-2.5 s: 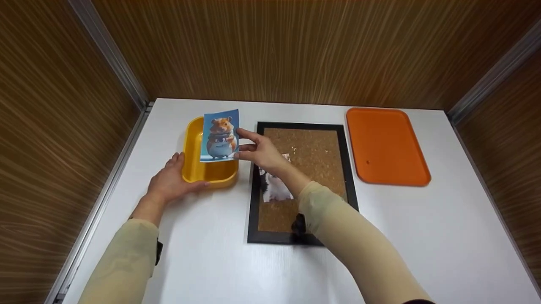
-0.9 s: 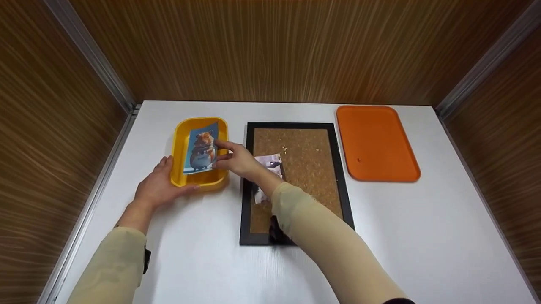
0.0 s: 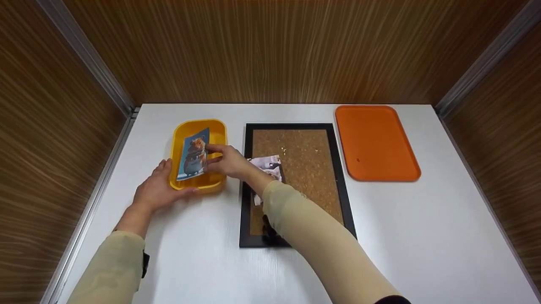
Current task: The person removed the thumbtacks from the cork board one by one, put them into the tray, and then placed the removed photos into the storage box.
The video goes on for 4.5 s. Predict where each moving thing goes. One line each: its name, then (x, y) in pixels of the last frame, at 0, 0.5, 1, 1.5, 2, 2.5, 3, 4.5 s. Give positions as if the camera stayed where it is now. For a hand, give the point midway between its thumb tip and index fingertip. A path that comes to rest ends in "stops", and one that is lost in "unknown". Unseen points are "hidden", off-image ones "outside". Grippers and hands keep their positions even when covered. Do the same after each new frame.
blue hamster photo: (194, 155) (192, 158) (191, 157) (195, 159) (195, 160) (200, 166) stops
right hand: (210, 155) (205, 157) (205, 157) (201, 157) (202, 156) (208, 154) (217, 146) (278, 130)

